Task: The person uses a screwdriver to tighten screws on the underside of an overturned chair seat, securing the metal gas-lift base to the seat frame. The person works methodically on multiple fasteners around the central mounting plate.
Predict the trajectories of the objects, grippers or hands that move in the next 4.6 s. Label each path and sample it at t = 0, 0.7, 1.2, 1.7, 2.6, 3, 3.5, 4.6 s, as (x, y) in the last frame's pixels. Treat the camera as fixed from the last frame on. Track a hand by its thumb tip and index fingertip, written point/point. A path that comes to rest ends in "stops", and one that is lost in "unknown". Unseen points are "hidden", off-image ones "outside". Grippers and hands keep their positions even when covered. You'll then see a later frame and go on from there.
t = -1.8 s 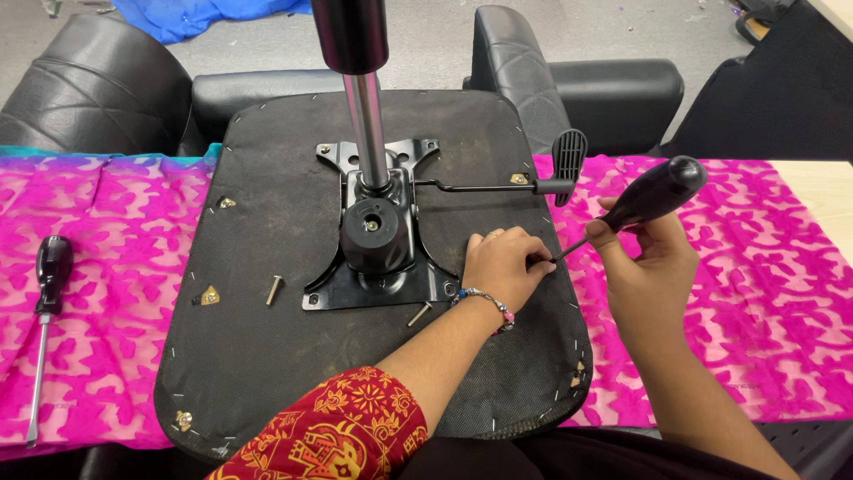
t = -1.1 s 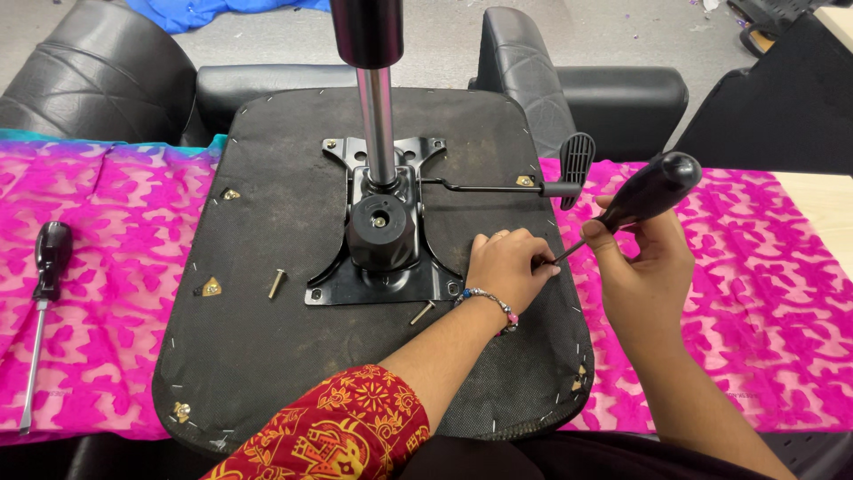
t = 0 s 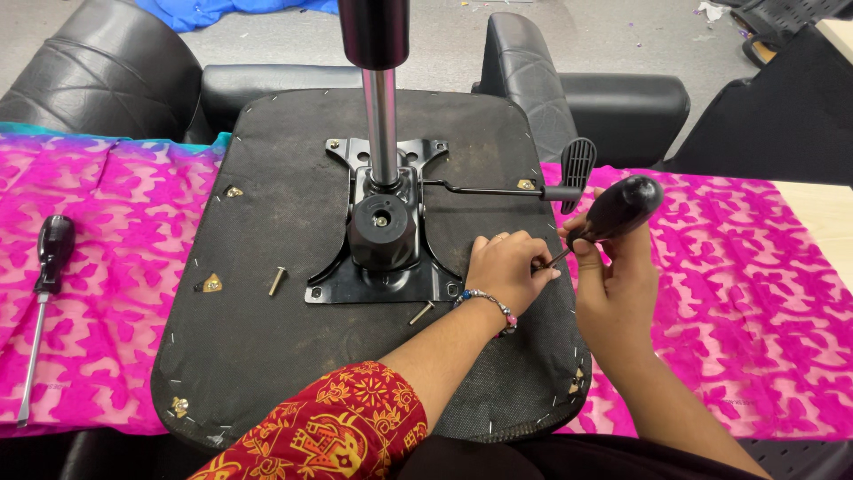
black-handled Phillips screwdriver: (608, 217) (613, 188) (596, 182) (588, 178) (590, 190) (605, 179) (616, 176) (611, 168)
right hand: (579, 235)/(588, 215) (593, 210)/(583, 197) (616, 185)/(565, 215) (615, 184)/(556, 208) (599, 214)/(558, 214) (635, 203)/(570, 207) (632, 199)/(570, 206) (608, 202)/(581, 203)

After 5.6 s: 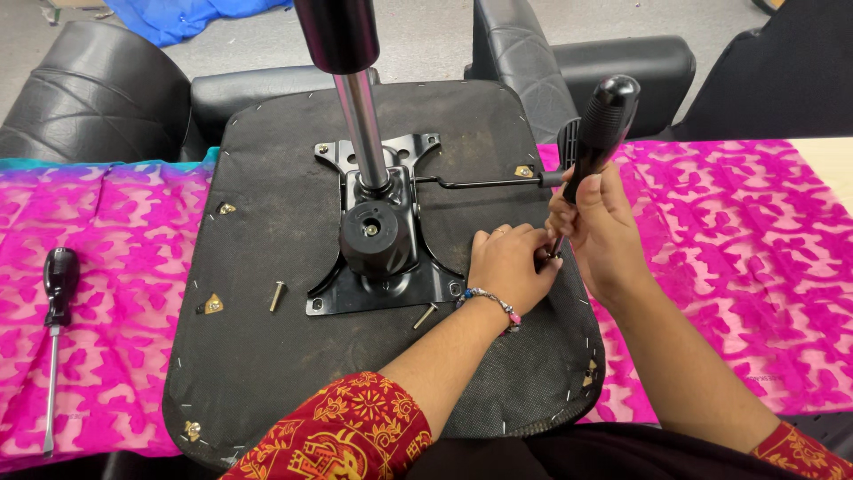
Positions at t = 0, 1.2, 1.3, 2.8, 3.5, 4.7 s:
black-handled Phillips screwdriver: (592, 155) (589, 167) (589, 163) (586, 168) (607, 173) (631, 169)
right hand: (597, 174)/(566, 182) (616, 170)/(555, 201) (621, 170)/(556, 201) (606, 175)/(557, 201) (631, 169)/(564, 203) (620, 192)/(609, 199)

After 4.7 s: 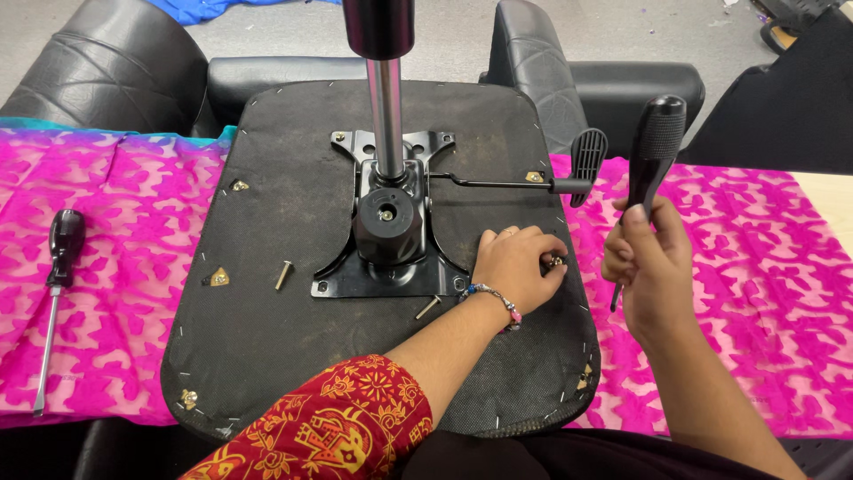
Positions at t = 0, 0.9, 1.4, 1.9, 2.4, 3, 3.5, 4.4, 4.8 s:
black-handled Phillips screwdriver: (645, 183) (657, 233) (701, 218) (694, 213) (639, 202) (629, 189) (649, 196) (641, 190) (610, 186)
right hand: (633, 205)/(620, 210) (642, 241)/(624, 250) (636, 226)/(655, 221) (618, 226)/(647, 216) (587, 228)/(605, 208) (592, 217)/(603, 199) (629, 203)/(607, 203) (672, 201)/(601, 206) (612, 201)/(584, 194)

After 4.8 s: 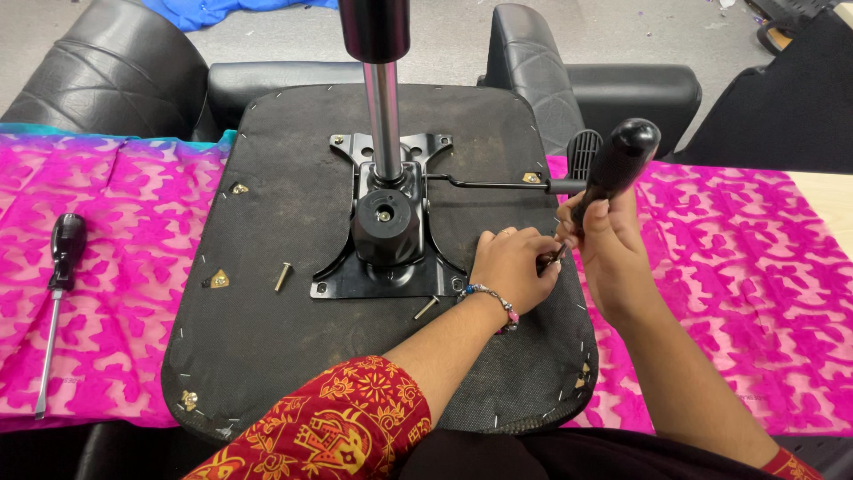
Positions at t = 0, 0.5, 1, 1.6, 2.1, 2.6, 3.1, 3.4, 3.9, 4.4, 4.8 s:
black-handled Phillips screwdriver: (604, 184) (584, 187) (599, 190) (610, 265) (536, 304) stops
left hand: (557, 266)/(557, 254) (558, 268)/(554, 252) (559, 267)/(553, 247) (566, 264)/(553, 257) (572, 266)/(549, 256) (548, 242)/(532, 238) (533, 269)/(534, 244) (534, 267)/(535, 241) stops
right hand: (605, 198)/(578, 192) (610, 192)/(576, 194) (644, 195)/(569, 211) (592, 279)/(594, 263) (534, 317)/(543, 294) (545, 286)/(541, 275) (549, 252)/(552, 241) (545, 262)/(553, 245) (550, 263)/(552, 244) (551, 267)/(548, 250) (555, 271)/(548, 251)

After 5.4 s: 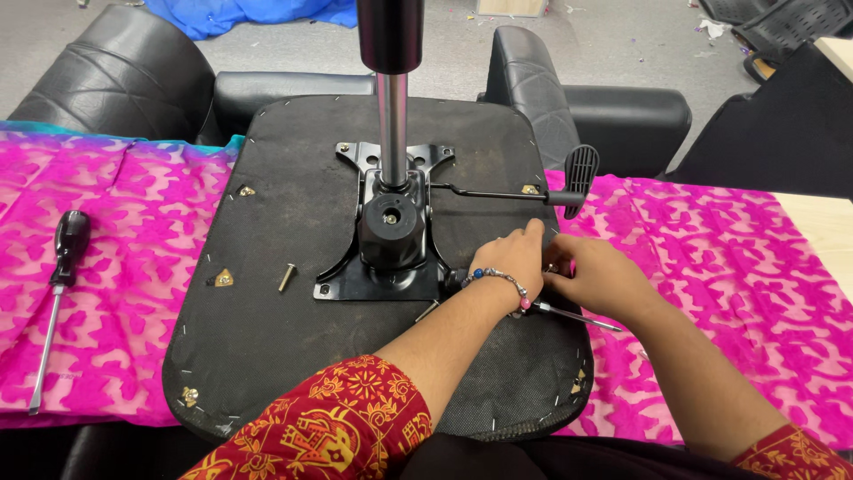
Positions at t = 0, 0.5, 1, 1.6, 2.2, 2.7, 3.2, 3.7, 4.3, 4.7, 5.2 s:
black-handled Phillips screwdriver: (533, 305) (533, 305) (522, 301) (640, 212) (681, 217) (648, 193) (646, 186) (636, 193) (628, 191) (603, 195) (606, 192)
left hand: (533, 272)/(530, 239) (531, 266)/(529, 234) (542, 252)/(526, 239) (538, 216)/(536, 213) (560, 265)/(558, 258) (560, 267)/(557, 260) (562, 269)/(555, 259) (557, 273)/(555, 257) (562, 273)/(557, 257) (563, 275)/(557, 265) (552, 272)/(557, 263)
right hand: (545, 279)/(551, 263) (547, 274)/(546, 250) (545, 314)/(547, 299) (620, 255)/(614, 266) (599, 238)/(596, 238) (583, 230)/(579, 226) (595, 206)/(602, 200) (587, 208)/(589, 205) (599, 199)/(645, 162) (632, 169)/(612, 162) (669, 152)/(619, 152)

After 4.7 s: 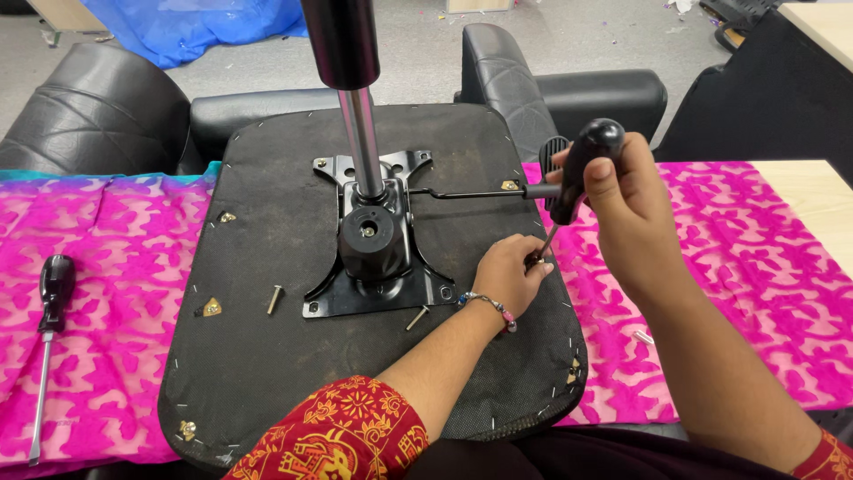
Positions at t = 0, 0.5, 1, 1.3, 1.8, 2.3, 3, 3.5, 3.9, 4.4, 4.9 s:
right hand: (597, 159)/(580, 153) (631, 139)/(586, 143) (609, 148)/(563, 152) (647, 145)/(590, 139) (657, 130)/(593, 128) (624, 157)/(574, 142) (597, 166)/(595, 157) (598, 165)/(607, 150) (639, 149)/(586, 154) (628, 159)/(550, 155) (607, 174)/(579, 164)

